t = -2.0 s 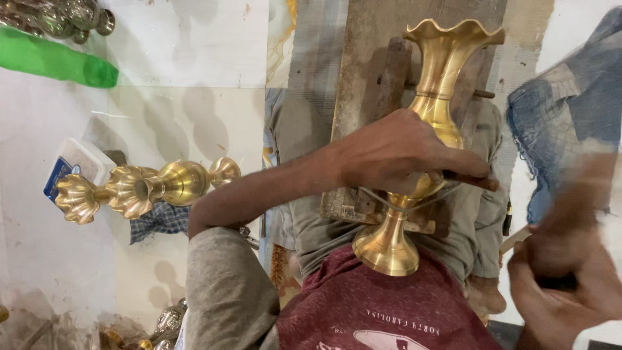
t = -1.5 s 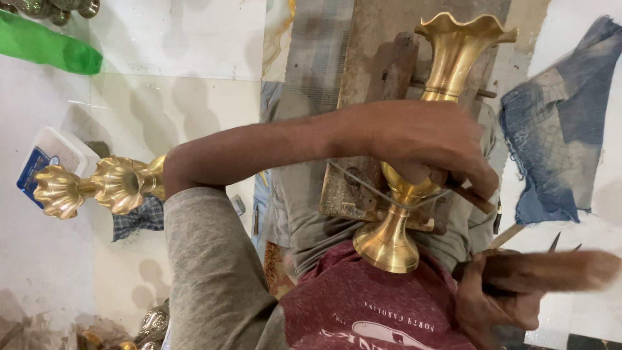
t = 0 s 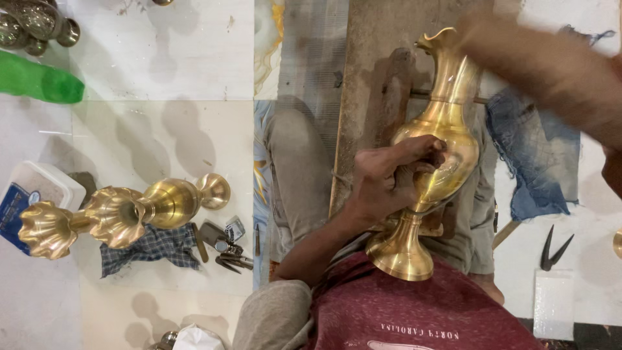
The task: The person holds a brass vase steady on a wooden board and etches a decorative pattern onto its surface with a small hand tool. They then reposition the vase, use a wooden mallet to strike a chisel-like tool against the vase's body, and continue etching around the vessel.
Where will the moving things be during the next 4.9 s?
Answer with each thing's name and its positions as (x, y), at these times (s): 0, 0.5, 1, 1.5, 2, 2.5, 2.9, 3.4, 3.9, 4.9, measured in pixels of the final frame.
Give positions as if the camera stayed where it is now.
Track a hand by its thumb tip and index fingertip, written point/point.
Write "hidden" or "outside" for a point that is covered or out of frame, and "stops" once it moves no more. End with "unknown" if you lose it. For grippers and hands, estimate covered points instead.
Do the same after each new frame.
small metal chisel: (435, 152) (415, 156) (456, 164) (477, 184) (470, 203) (461, 185) (438, 165) (429, 168) (379, 136) (454, 134)
wooden stick mallet: (554, 80) (519, 133) (547, 172) (581, 260) (552, 267) (595, 259) (542, 158) (520, 125) (425, 302) (551, 200)
left hand: (419, 159)/(436, 131) (416, 162)/(415, 140) (436, 174)/(466, 143) (439, 172)/(495, 176) (462, 187)/(486, 201) (440, 192)/(472, 169) (435, 195)/(435, 147) (413, 180)/(422, 160) (388, 149)/(378, 124) (457, 148)/(454, 119)
right hand: (493, 135)/(497, 101) (488, 150)/(490, 108) (511, 210)/(524, 196) (534, 257)/(552, 257) (509, 269)/(538, 263) (549, 264)/(552, 256) (513, 161)/(516, 144) (510, 162)/(515, 131) (432, 290)/(425, 267) (510, 235)/(518, 219)

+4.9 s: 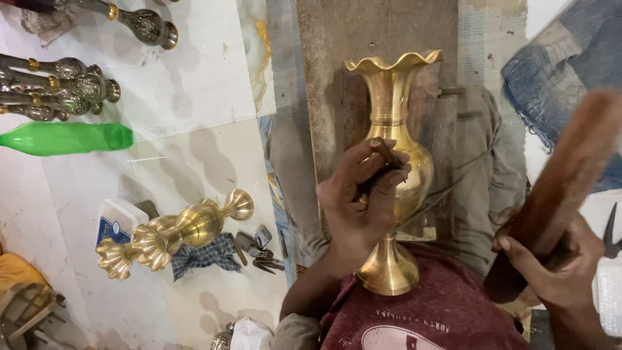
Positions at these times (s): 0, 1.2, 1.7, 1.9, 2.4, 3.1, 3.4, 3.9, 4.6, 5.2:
small metal chisel: (389, 156) (438, 155) (455, 177) (454, 185) (452, 202) (430, 152) (404, 145) (411, 161) (445, 183) (447, 204)
wooden stick mallet: (554, 194) (568, 135) (525, 213) (529, 229) (498, 249) (587, 129) (518, 118) (509, 122) (598, 218) (503, 253)
left hand: (396, 168)/(385, 141) (405, 187)/(441, 131) (412, 188)/(470, 161) (427, 180)/(458, 175) (423, 178)/(468, 187) (407, 179)/(437, 132) (379, 184)/(396, 133) (389, 206)/(403, 144) (394, 182)/(462, 165) (432, 183)/(467, 200)
right hand: (506, 237)/(515, 220) (519, 191)/(525, 170) (518, 257)/(528, 235) (513, 264)/(534, 233) (482, 277)/(509, 256) (538, 209)/(548, 174) (534, 159)/(539, 125) (553, 187)/(556, 158) (544, 255)/(553, 241) (481, 270)/(507, 256)

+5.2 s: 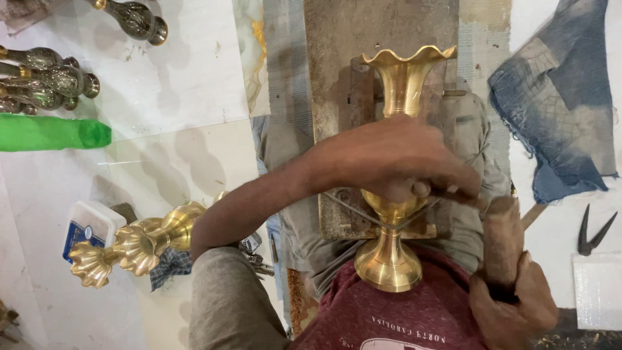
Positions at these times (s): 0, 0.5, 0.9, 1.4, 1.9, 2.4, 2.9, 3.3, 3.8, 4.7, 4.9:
small metal chisel: (457, 197) (449, 157) (445, 154) (426, 150) (409, 146) (387, 166) (419, 168) (428, 177) (451, 194) (426, 161) (433, 163)
wooden stick mallet: (503, 248) (515, 184) (600, 155) (587, 105) (501, 109) (482, 135) (565, 144) (539, 201) (574, 248) (526, 181) (565, 162)
left hand: (440, 178)/(478, 193) (406, 164)/(468, 141) (407, 163)/(455, 132) (397, 176)/(426, 129) (402, 172)/(405, 131) (388, 179)/(382, 139) (400, 183)/(419, 146) (419, 198)/(441, 160) (410, 178)/(467, 184) (403, 185)/(425, 142) (399, 176)/(440, 143)
right hand: (483, 265)/(508, 250) (498, 232)/(530, 186) (554, 216)/(565, 181) (558, 184)/(556, 158) (551, 153)/(531, 119) (526, 150)/(532, 122) (542, 184)/(554, 155) (539, 239)/(562, 216) (518, 262)/(552, 247) (504, 230)/(539, 178) (532, 234)/(566, 182)

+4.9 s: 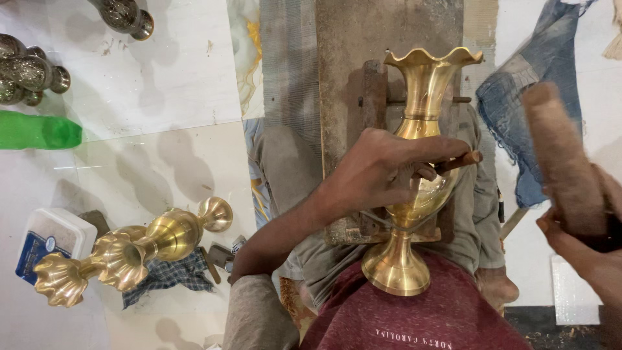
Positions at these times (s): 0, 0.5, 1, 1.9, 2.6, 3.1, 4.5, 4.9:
small metal chisel: (455, 163) (443, 159) (408, 162) (443, 180) (457, 209) (431, 170) (411, 183) (439, 186)
wooden stick mallet: (566, 165) (568, 138) (516, 94) (595, 139) (520, 254) (531, 187) (509, 170) (563, 193)
left hand: (416, 177)/(466, 143) (418, 180)/(443, 139) (401, 164)/(408, 147) (428, 201)/(443, 164) (428, 207)/(466, 202) (421, 192)/(439, 149) (404, 184)/(419, 166) (409, 198)/(442, 170)
right hand: (536, 233)/(568, 184) (543, 223)/(560, 178) (534, 221)/(550, 178) (557, 234)/(570, 199) (503, 267)/(530, 242) (509, 238)/(533, 189) (517, 208)/(519, 145) (524, 241)/(534, 178)

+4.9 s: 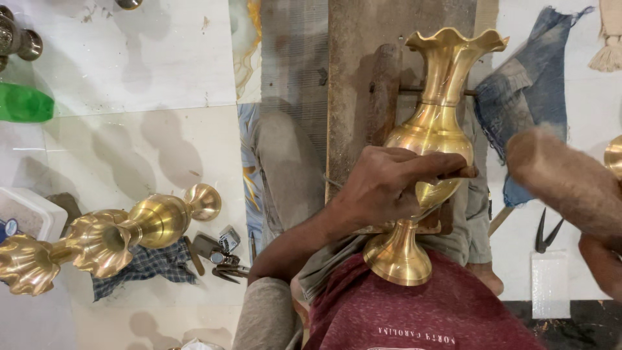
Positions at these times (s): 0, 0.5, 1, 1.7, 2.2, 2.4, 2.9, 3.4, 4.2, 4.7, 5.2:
small metal chisel: (454, 174) (451, 184) (419, 171) (354, 149) (386, 134) (382, 142) (393, 147) (403, 142) (405, 148) (394, 152) (405, 160)
wooden stick mallet: (573, 185) (551, 199) (530, 199) (417, 310) (433, 282) (449, 257) (514, 148) (483, 94) (503, 97) (464, 87) (486, 122)
left hand: (419, 186)/(460, 157) (433, 202)/(453, 172) (406, 170)/(425, 159) (365, 162)/(352, 136) (398, 148)/(387, 119) (391, 154)/(380, 127) (389, 156)/(391, 129) (390, 163)/(406, 131) (393, 156)/(406, 133) (395, 154)/(392, 137) (403, 161)/(418, 150)
right hand: (530, 232)/(545, 169) (530, 240)/(547, 176) (530, 257)/(534, 193) (426, 295)/(428, 263) (416, 283)/(422, 251) (432, 254)/(434, 239) (512, 203)/(525, 159) (533, 132)/(505, 84) (551, 129)/(498, 77) (561, 115)/(482, 68) (549, 136)/(477, 90)

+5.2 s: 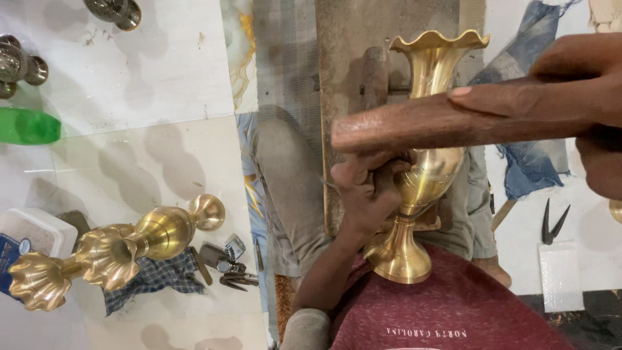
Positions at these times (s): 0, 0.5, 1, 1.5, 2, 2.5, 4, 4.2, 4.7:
small metal chisel: (397, 158) (420, 157) (444, 188) (422, 166) (391, 157) (394, 158) (454, 198) (453, 208) (420, 169)
wooden stick mallet: (471, 117) (522, 130) (590, 253) (564, 148) (490, 129) (451, 121) (554, 248) (531, 233) (517, 152)
left hand: (395, 159)/(409, 147) (403, 170)/(419, 141) (421, 185)/(458, 171) (393, 181)/(425, 149) (385, 163)/(394, 145) (388, 162)/(391, 137) (431, 191)/(465, 190) (431, 185)/(463, 200) (417, 183)/(425, 152)
right hand: (534, 125)/(459, 86) (552, 176)/(557, 115) (550, 243)/(580, 204) (553, 208)/(573, 159) (525, 135)/(482, 89) (514, 122)/(451, 97) (532, 252)/(554, 229) (524, 252)/(547, 229) (528, 193)/(544, 159)

